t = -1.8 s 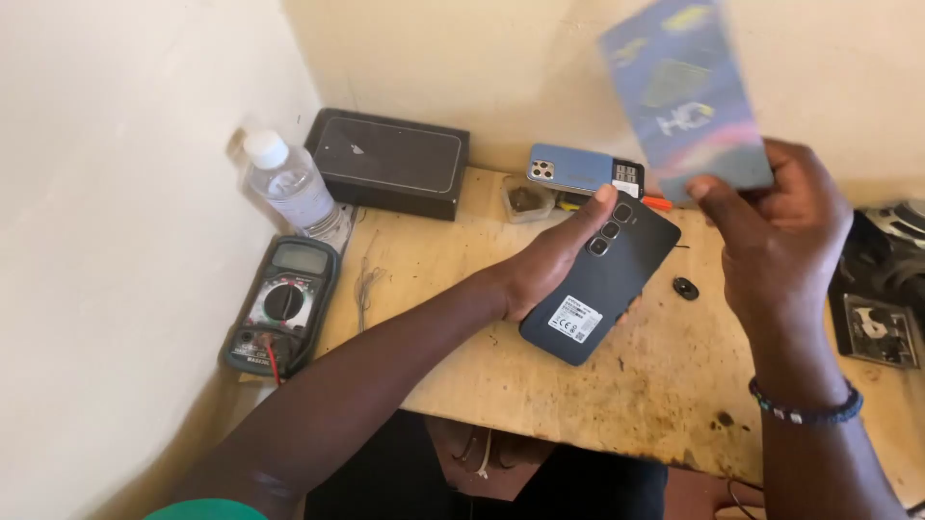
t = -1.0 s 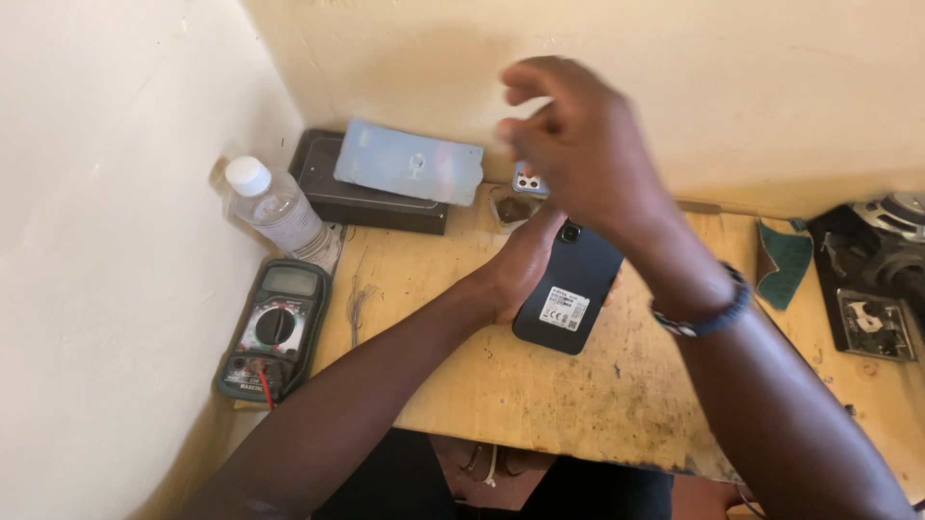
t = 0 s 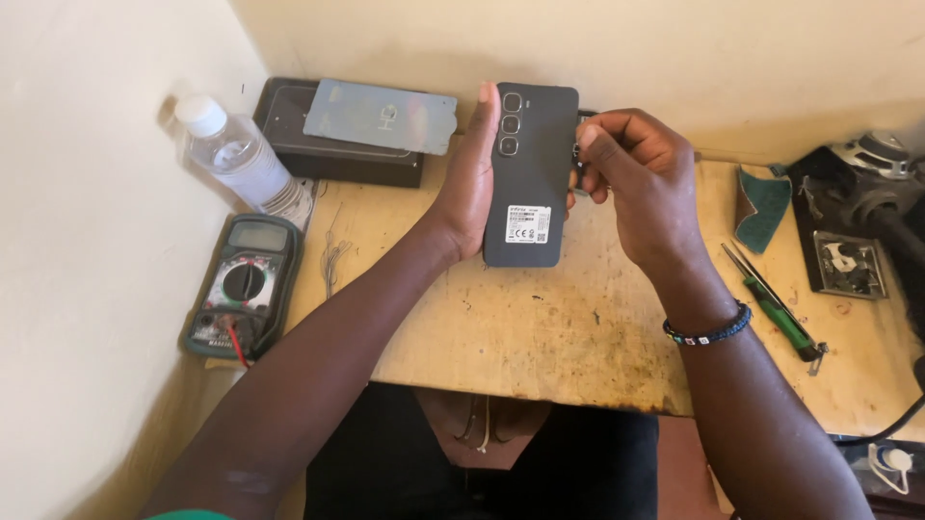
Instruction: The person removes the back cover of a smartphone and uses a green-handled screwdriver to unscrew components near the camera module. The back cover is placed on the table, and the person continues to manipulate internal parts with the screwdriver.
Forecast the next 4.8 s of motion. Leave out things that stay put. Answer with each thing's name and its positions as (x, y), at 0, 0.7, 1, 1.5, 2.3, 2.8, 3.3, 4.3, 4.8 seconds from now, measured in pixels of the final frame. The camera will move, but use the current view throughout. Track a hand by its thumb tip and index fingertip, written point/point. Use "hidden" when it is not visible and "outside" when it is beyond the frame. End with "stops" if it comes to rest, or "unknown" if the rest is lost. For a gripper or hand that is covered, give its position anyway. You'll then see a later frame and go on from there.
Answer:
black smartphone body: (529, 175) (498, 184) (501, 181) (502, 163) (451, 114) (490, 143) (496, 151) stops
black phone back cover: (530, 175) (552, 186) (555, 184) (589, 183) (513, 264) (576, 263) stops
small black oval piece: (660, 245) (660, 245) (660, 245) (660, 245) (660, 245) (660, 245) (656, 233) (576, 263) (575, 264)
left hand: (486, 83)/(576, 137) (469, 105)/(486, 91) (470, 108)/(484, 83) (442, 93)/(460, 67) (369, 38)/(499, 51) (428, 60)/(544, 94) (435, 66)/(548, 105) (433, 66)/(552, 107) (441, 71)/(556, 113)
right hand: (583, 135)/(577, 143) (596, 145)/(603, 150) (599, 142)/(608, 143) (640, 149)/(650, 134) (487, 294)/(493, 278) (681, 205)/(671, 217) (681, 231)/(668, 235) (580, 273)/(572, 258) (607, 238)/(599, 227)

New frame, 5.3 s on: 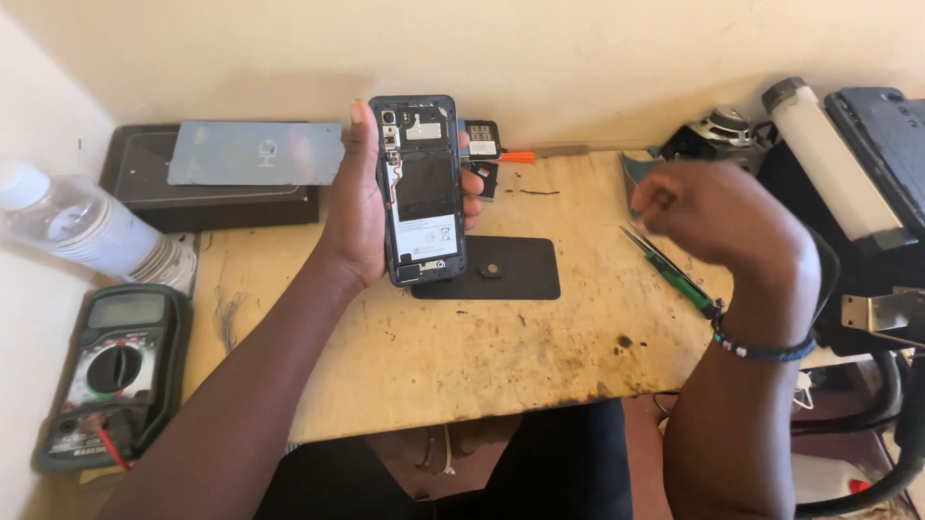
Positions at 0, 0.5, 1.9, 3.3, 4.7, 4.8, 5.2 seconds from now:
green-handled screwdriver: (678, 277) (663, 281) (573, 200) (581, 206) hidden hidden (598, 180)
right hand: (656, 210)/(639, 220) (642, 239)/(635, 248) (570, 128)/(542, 145) (572, 135)/(552, 109) (591, 118)/(585, 118) stops

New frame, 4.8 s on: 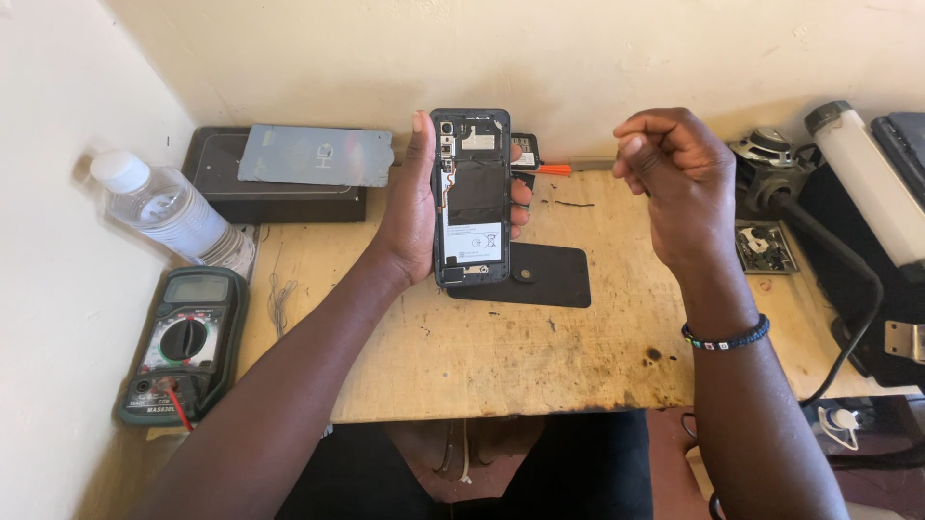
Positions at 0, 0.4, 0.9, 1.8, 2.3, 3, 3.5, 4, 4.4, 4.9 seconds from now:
black smartphone body: (471, 196) (471, 197) (475, 197) (478, 205) (483, 217) (485, 237) (481, 250) (474, 267) stops
green-handled screwdriver: hidden (642, 189) (632, 179) (614, 163) (640, 128) (567, 170) (555, 183) (542, 211) (550, 196) (536, 202)
left hand: (416, 116)/(522, 156) (416, 116)/(522, 156) (422, 114)/(528, 154) (434, 123)/(510, 119) (449, 135)/(503, 128) (444, 137)/(506, 152) (446, 143)/(501, 169) (454, 165)/(495, 193) (458, 163)/(499, 191) (450, 155)/(493, 180)
right hand: (628, 136)/(621, 135) (628, 140)/(625, 132) (647, 122)/(634, 160) (607, 145)/(625, 96) (629, 148)/(661, 119) (570, 174)/(581, 144) (550, 190)/(574, 190) (561, 209)/(518, 213) (530, 211)/(534, 175) (541, 187)/(534, 180)

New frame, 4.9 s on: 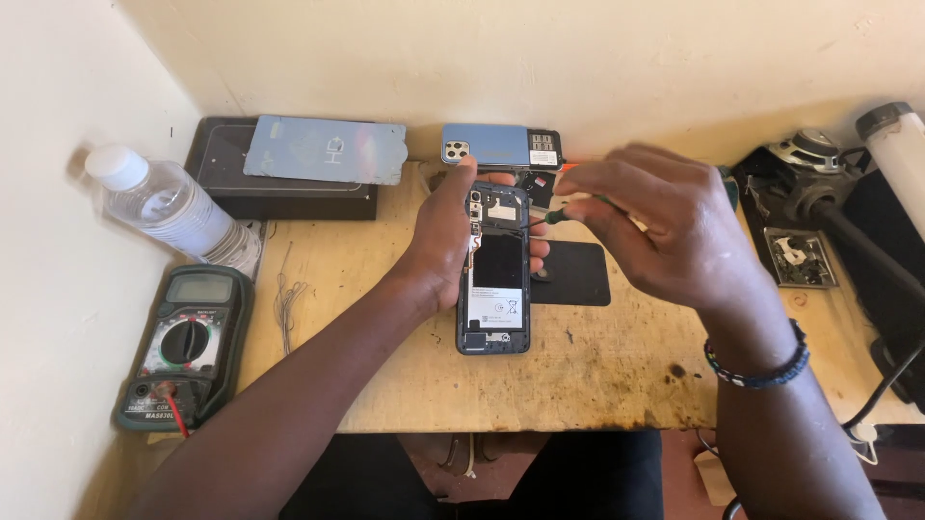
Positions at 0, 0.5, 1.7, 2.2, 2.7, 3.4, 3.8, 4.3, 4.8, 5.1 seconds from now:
green-handled screwdriver: (564, 215) (592, 202) (606, 212) (602, 209) (576, 222) (559, 224) (567, 219) (570, 215) (581, 209) (592, 226)
left hand: (469, 156)/(513, 183) (474, 156)/(517, 186) (507, 163)/(554, 237) (496, 151)/(554, 219) (491, 152)/(555, 211) (476, 149)/(548, 210) (477, 158)/(542, 187) (480, 159)/(544, 189) (479, 158)/(542, 189) (478, 150)/(541, 192)
right hand: (570, 199)/(563, 190) (555, 207)/(574, 179) (602, 222)/(586, 224) (594, 209)/(606, 207) (583, 220)/(581, 229) (543, 229)/(538, 198) (566, 230)/(546, 212) (580, 216)/(564, 207) (589, 209)/(590, 200) (607, 236)/(585, 232)

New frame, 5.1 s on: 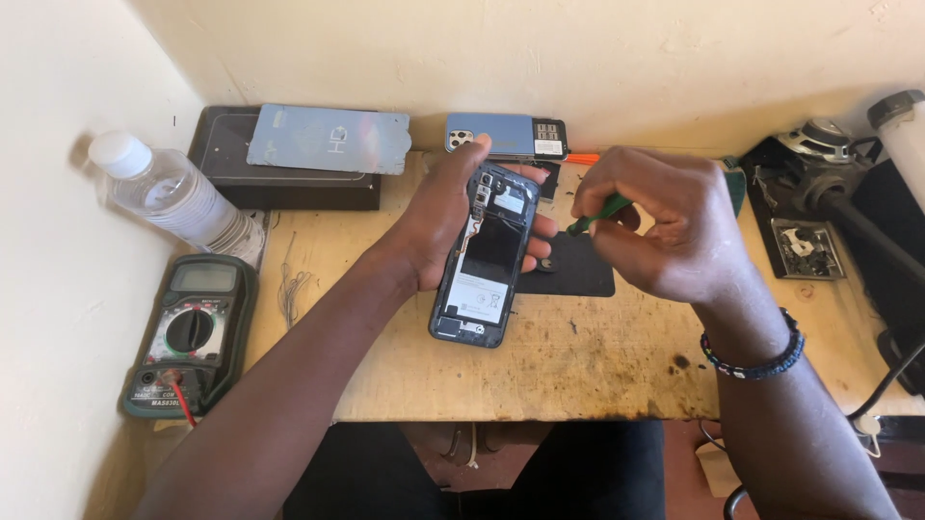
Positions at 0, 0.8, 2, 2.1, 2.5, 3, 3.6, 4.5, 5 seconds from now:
black smartphone body: (484, 256) (486, 255) (493, 257) (493, 258) (495, 261) stops
green-handled screwdriver: (600, 214) (607, 199) (589, 187) (592, 185) (607, 175) (578, 193) (594, 174) (607, 174) (610, 174)
left hand: (484, 137)/(547, 181) (485, 138)/(543, 201) (486, 142)/(551, 179) (485, 143)/(548, 185) (481, 153)/(548, 187) (485, 164)/(546, 192) stops
right hand: (614, 224)/(593, 220) (621, 201)/(609, 199) (615, 186)/(602, 197) (628, 193)/(593, 189) (579, 168)/(595, 165) (584, 183)/(580, 192) (571, 195)/(584, 128) (572, 178)/(602, 131) (583, 174)/(614, 118)

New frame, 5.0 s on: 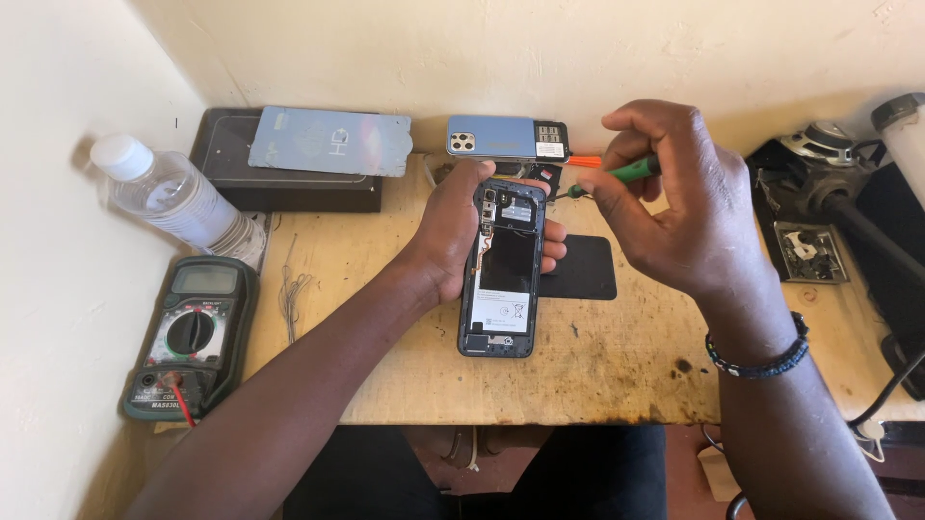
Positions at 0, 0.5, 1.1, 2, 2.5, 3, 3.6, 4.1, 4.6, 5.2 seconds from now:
black smartphone body: (502, 269) (501, 266) (484, 271) (488, 272) (489, 272) (489, 274) (471, 267) (444, 265) stops
green-handled screwdriver: (614, 176) (617, 175) (593, 205) (613, 180) (609, 181) (606, 181) (594, 180) (569, 185) (569, 190) (577, 184)
left hand: (486, 166)/(550, 190) (482, 162)/(547, 189) (496, 164)/(544, 217) (496, 168)/(548, 221) (495, 167)/(548, 219) (495, 168)/(548, 223) (488, 143)/(537, 202) (487, 154)/(519, 223) stops
right hand: (587, 176)/(618, 120) (609, 175)/(616, 128) (582, 205)/(566, 185) (602, 169)/(612, 156) (596, 175)/(599, 168) (594, 180)/(591, 173) (576, 176)/(568, 153) (589, 190)/(562, 169) (564, 190)/(562, 178) (558, 186)/(563, 157)

